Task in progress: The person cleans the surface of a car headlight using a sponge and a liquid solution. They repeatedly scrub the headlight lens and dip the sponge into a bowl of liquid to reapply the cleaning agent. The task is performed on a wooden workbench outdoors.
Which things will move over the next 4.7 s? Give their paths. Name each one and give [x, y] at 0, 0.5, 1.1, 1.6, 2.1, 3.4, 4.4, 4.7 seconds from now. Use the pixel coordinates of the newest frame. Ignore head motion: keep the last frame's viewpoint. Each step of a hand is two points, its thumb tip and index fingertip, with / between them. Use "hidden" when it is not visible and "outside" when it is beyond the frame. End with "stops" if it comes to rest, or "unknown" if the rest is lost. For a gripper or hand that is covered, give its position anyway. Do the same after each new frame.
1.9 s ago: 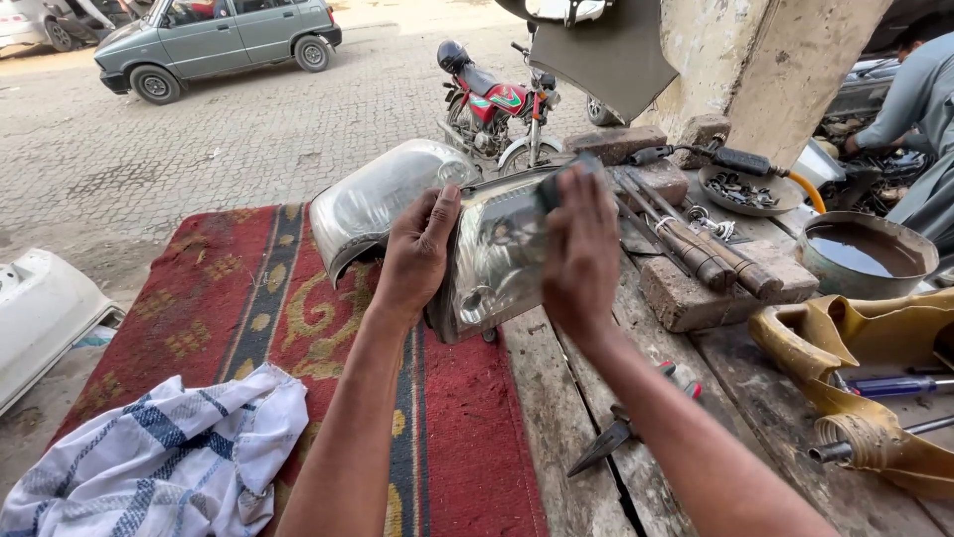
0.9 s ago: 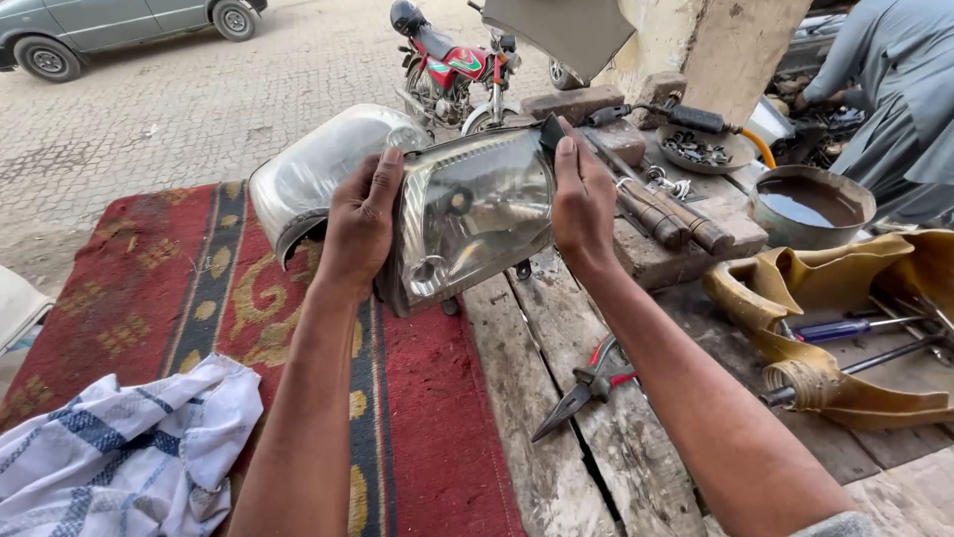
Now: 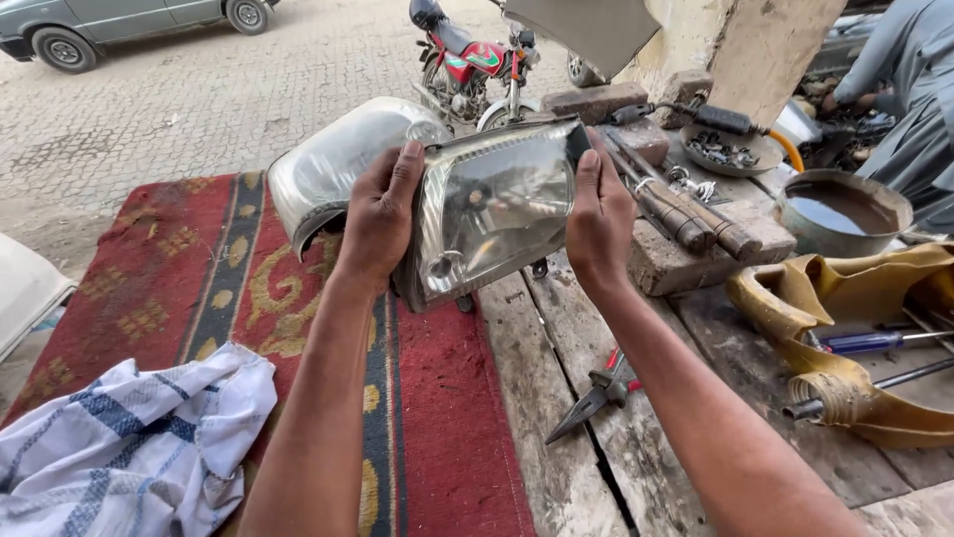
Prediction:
small dark sponge: [580, 146] [560, 167] [461, 194] [505, 157] [514, 147] [542, 132] [547, 158] [551, 171]
right hand: [596, 153]/[587, 134] [569, 182]/[575, 143] [479, 224]/[465, 167] [495, 198]/[481, 142] [502, 186]/[500, 139] [534, 160]/[531, 116] [537, 188]/[541, 147] [533, 203]/[539, 153]

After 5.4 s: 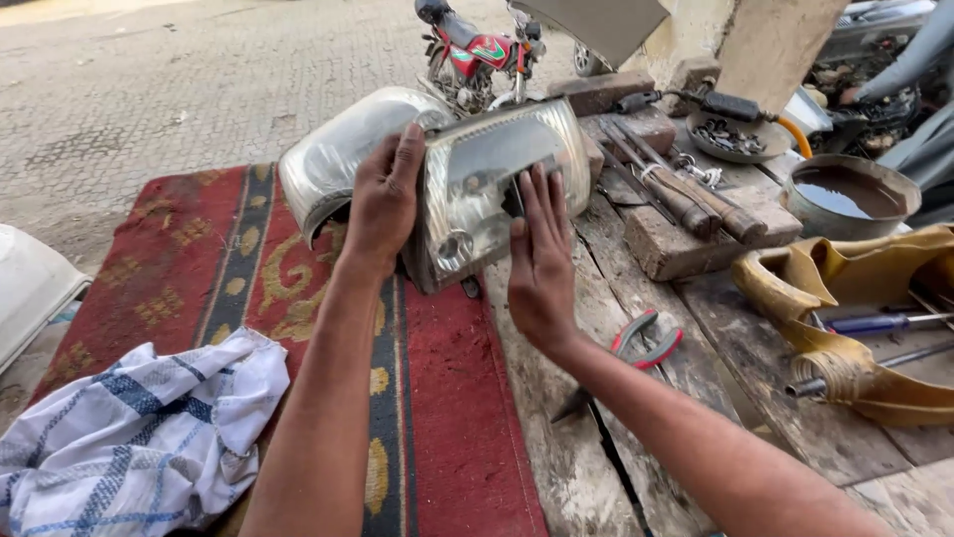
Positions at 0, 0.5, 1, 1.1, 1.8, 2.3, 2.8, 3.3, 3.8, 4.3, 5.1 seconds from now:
small dark sponge: [528, 191] [534, 197] [558, 186] [535, 200] [573, 197] [569, 192] [554, 133] [503, 146] [450, 163] [492, 145] [439, 230]
left hand: [413, 126]/[431, 155] [415, 127]/[428, 161] [411, 126]/[427, 162] [413, 127]/[427, 164] [411, 128]/[429, 162] [411, 127]/[427, 164] [414, 137]/[433, 166] [424, 140]/[448, 159] [418, 128]/[444, 154] [417, 122]/[449, 145] [415, 124]/[440, 139]
right hand: [532, 209]/[539, 163] [519, 221]/[536, 178] [545, 205]/[561, 174] [529, 218]/[545, 181] [565, 210]/[580, 187] [562, 210]/[579, 189] [557, 149]/[569, 107] [501, 173]/[492, 126] [458, 188]/[452, 139] [488, 167]/[478, 126] [438, 265]/[418, 214]

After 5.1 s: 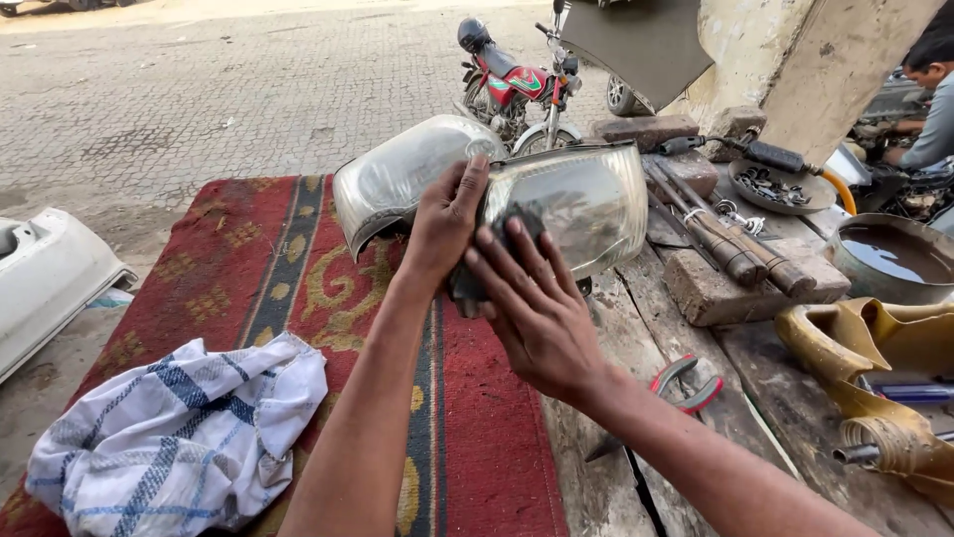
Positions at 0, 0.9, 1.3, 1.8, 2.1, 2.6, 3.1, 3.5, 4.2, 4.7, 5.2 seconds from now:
small dark sponge: [495, 257] [531, 200] [500, 236] [582, 181] [583, 186] [581, 180] [503, 226] [599, 198] [608, 172] [554, 202] [533, 253]
left hand: [477, 154]/[497, 169] [470, 157]/[490, 165] [471, 159]/[491, 171] [472, 161]/[494, 174] [472, 162]/[491, 171] [477, 160]/[493, 182] [475, 156]/[493, 179] [475, 158]/[495, 179] [477, 160]/[494, 190] [477, 157]/[492, 185] [473, 156]/[492, 170]
right hand: [491, 290]/[477, 239] [481, 288]/[497, 196] [474, 302]/[503, 198] [525, 247]/[560, 164] [523, 253]/[558, 166] [530, 235]/[562, 162] [470, 282]/[501, 184] [552, 245]/[591, 175] [560, 215]/[592, 150] [522, 249]/[553, 167] [485, 320]/[523, 219]

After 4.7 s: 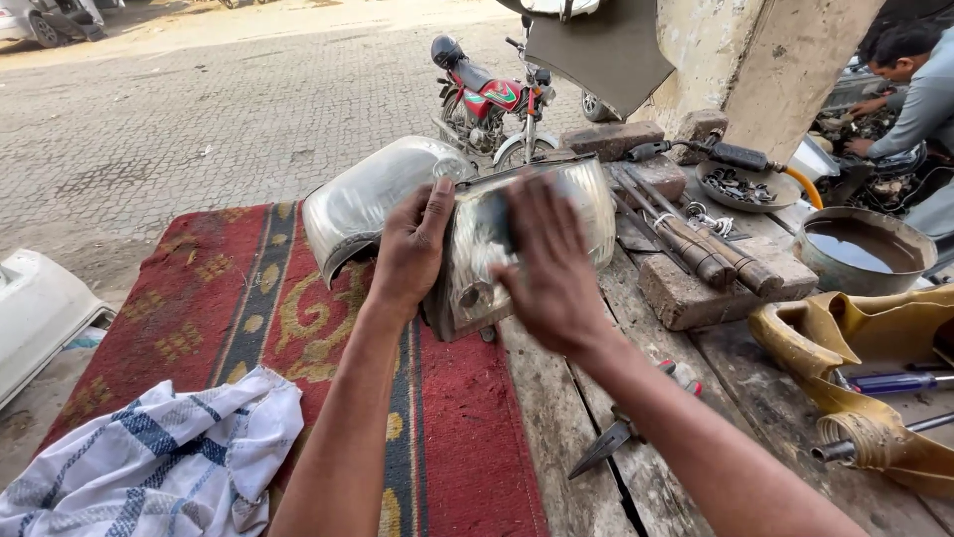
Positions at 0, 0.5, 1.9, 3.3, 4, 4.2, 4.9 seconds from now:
small dark sponge: [522, 221] [505, 273] [549, 191] [531, 205] [604, 186] [612, 196] [616, 204]
right hand: [493, 270]/[520, 187] [461, 344]/[492, 239] [499, 246]/[525, 169] [509, 248]/[530, 176] [605, 181]/[611, 162] [607, 191]/[614, 182] [617, 180]/[621, 178]

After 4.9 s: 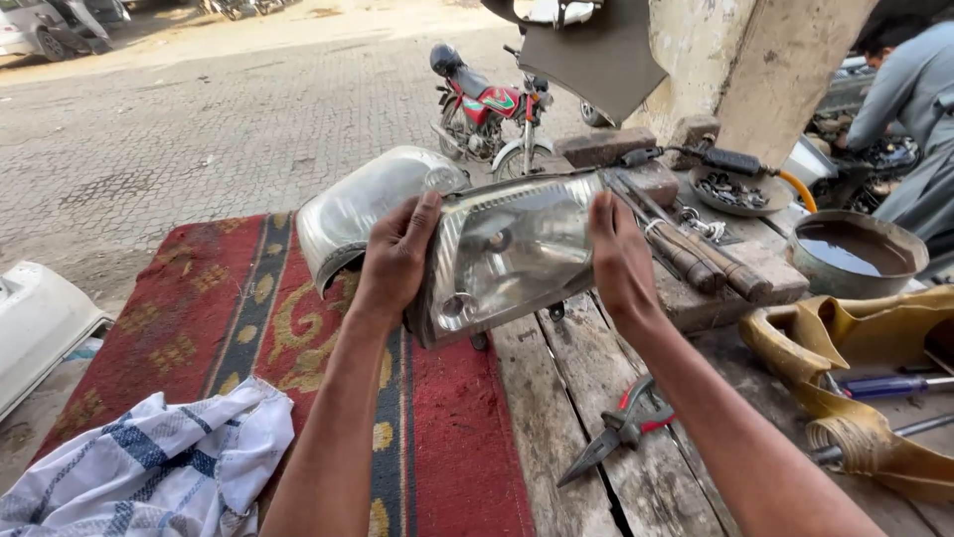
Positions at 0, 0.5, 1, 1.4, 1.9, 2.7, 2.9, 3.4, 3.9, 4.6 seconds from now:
small dark sponge: [597, 211] [601, 218] [568, 193] [474, 281] [534, 201] [475, 279] [561, 204] [486, 237] [461, 269] [511, 265]
right hand: [594, 188]/[603, 184] [573, 197]/[592, 197] [533, 220]/[572, 172] [457, 331]/[489, 235] [485, 261]/[524, 179] [443, 347]/[474, 253] [510, 256]/[557, 188] [452, 289]/[495, 200] [436, 326]/[471, 226] [473, 303]/[534, 230]

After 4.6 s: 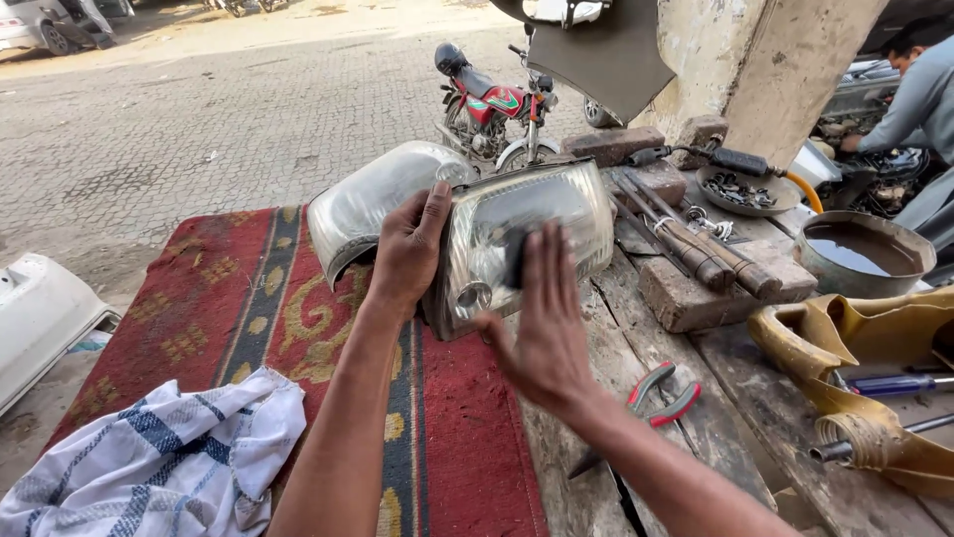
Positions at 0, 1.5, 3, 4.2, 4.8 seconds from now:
small dark sponge: [529, 257] [622, 223] [559, 199] [606, 183] [567, 246]
right hand: [492, 293]/[551, 223] [577, 219]/[623, 205] [503, 273]/[558, 193] [587, 188]/[616, 177] [507, 290]/[574, 238]

